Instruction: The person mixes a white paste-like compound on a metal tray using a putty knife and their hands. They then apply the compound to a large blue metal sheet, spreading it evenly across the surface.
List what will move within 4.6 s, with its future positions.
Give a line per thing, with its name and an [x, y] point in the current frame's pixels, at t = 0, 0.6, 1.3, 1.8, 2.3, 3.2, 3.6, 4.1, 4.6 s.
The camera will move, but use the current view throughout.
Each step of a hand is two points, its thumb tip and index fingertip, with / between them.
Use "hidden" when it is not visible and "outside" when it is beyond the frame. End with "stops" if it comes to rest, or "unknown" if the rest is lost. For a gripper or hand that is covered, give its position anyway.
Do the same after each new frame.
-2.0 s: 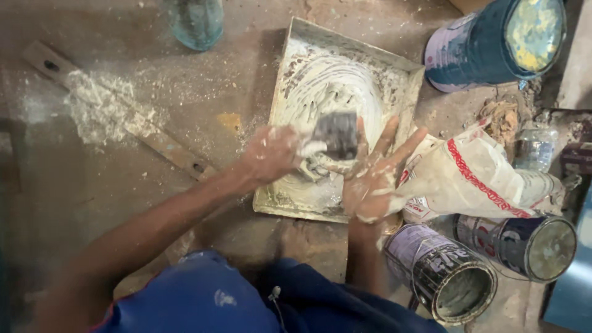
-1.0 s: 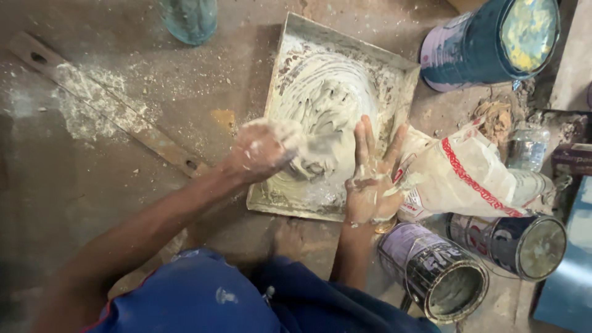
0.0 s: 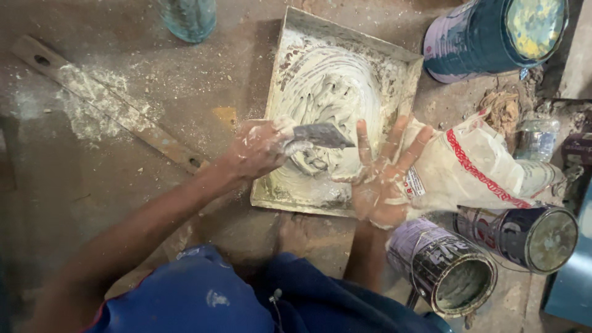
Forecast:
wide metal putty knife: [323, 135] [332, 143] [346, 149] [355, 135] [360, 105] [369, 127] [367, 113] [361, 120] [358, 145]
left hand: [291, 148]/[301, 136] [298, 151]/[299, 145] [313, 156]/[324, 142] [320, 151]/[324, 139] [320, 125]/[324, 116] [324, 142]/[333, 131] [320, 135]/[325, 121] [314, 142]/[326, 125] [310, 141]/[328, 127]
right hand: [431, 201]/[427, 128] [418, 182]/[409, 132] [359, 183]/[353, 176] [394, 183]/[374, 156] [398, 179]/[387, 162] [400, 160]/[399, 149] [409, 165]/[406, 163] [395, 176]/[383, 167] [387, 195]/[368, 187]

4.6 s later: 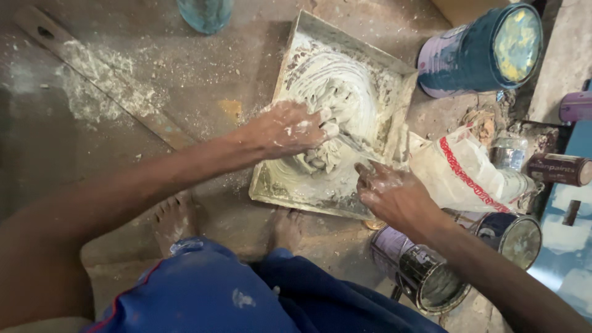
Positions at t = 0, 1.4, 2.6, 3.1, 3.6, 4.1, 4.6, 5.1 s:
wide metal putty knife: [357, 148] [348, 124] [344, 164] [347, 170] [353, 170] [357, 137] [359, 115] [333, 108]
left hand: [311, 140]/[329, 128] [311, 136]/[306, 136] [293, 147]/[315, 143] [296, 153]/[319, 149] [299, 153]/[325, 149] [329, 138]/[320, 134] [317, 145]/[323, 114] [308, 138]/[312, 118]
right hand: [381, 197]/[363, 189] [333, 204]/[327, 184] [363, 207]/[335, 191] [366, 210]/[324, 192] [358, 212]/[326, 192] [367, 202]/[326, 190] [329, 193]/[304, 180] [382, 178]/[421, 125]

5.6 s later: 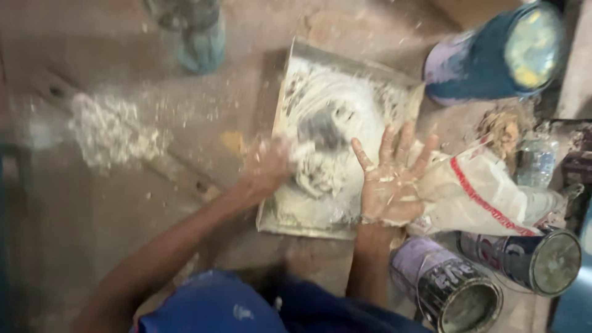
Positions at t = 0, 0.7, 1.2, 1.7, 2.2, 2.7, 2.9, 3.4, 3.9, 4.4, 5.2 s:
wide metal putty knife: [323, 128] [290, 149] [311, 133] [334, 165] [354, 137] [383, 190] [377, 141] [349, 116] [342, 191] [345, 176] [354, 194]
left hand: [296, 170]/[300, 155] [280, 158]/[283, 148] [284, 160]/[284, 151] [298, 174]/[316, 160] [316, 147]/[312, 143] [344, 177]/[350, 157] [338, 162]/[337, 151] [313, 151]/[317, 135] [324, 172]/[315, 165] [322, 169]/[318, 166] [322, 200]/[318, 198]
right hand: [433, 187]/[429, 132] [325, 202]/[321, 191] [322, 207]/[320, 203] [355, 205]/[345, 196] [352, 213]/[352, 205] [334, 175]/[345, 155] [340, 194]/[363, 170] [372, 177]/[430, 158] [369, 154]/[358, 137] [380, 156]/[457, 148] [375, 151]/[478, 149]

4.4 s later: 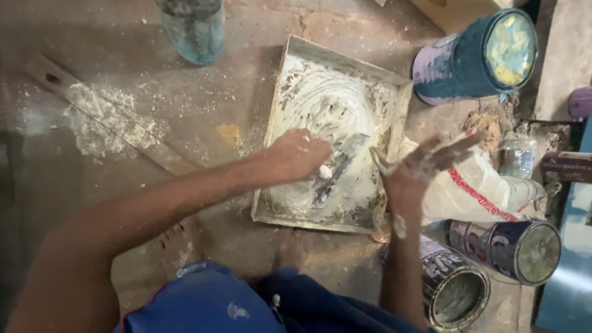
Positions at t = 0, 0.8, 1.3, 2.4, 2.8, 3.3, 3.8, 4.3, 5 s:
wide metal putty knife: [339, 169] [348, 186] [345, 184] [323, 171] [328, 160] [345, 171] [361, 151] [392, 187] [349, 134]
left hand: [316, 163]/[312, 160] [316, 192]/[312, 191] [309, 196]/[308, 194] [298, 186]/[292, 177] [304, 188]/[299, 165] [313, 182]/[318, 175] [336, 158]/[334, 149] [310, 260]/[337, 239] [194, 219]/[192, 209]
right hand: [372, 151]/[444, 141] [367, 145]/[463, 140] [361, 147]/[458, 136] [356, 144]/[418, 131] [342, 154]/[404, 137] [379, 181]/[376, 166] [357, 185]/[380, 166] [376, 212]/[354, 196] [381, 147]/[370, 141]

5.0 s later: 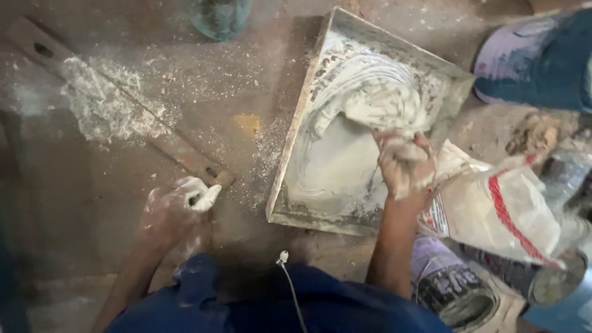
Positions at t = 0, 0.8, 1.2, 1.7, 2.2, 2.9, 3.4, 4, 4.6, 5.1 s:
wide metal putty knife: [384, 125] [340, 178] [348, 169] [378, 118] [411, 125] outside hidden hidden hidden hidden
left hand: [207, 202]/[204, 190] [187, 162]/[188, 140] [193, 136]/[192, 117] [191, 126]/[189, 106] [171, 133]/outside unknown
right hand: [418, 145]/[407, 137] [346, 169]/[354, 139] [355, 175]/[361, 149] [366, 159]/[376, 130] [385, 168]/[404, 138] outside unknown

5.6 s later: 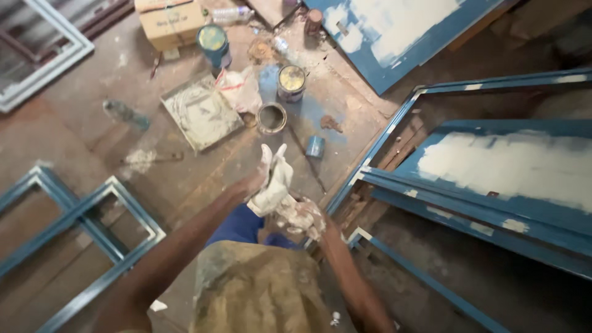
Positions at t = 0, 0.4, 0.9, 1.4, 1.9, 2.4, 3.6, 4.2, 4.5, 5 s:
wide metal putty knife: [276, 196] [310, 134] [351, 35] [426, 69] [381, 82] outside [446, 35] [490, 17] outside outside
left hand: [266, 149]/[287, 165] [298, 69]/[313, 92] [315, 12]/[344, 17] outside outside outside outside outside outside [375, 12]/[396, 20]
right hand: [301, 201]/[279, 194] [342, 152]/[325, 150] [337, 48]/[357, 35] [411, 84]/[425, 68] [371, 89]/[379, 79] [455, 21]/[467, 7] [438, 48]/[445, 33] [481, 34]/[484, 19] [462, 10]/outside outside

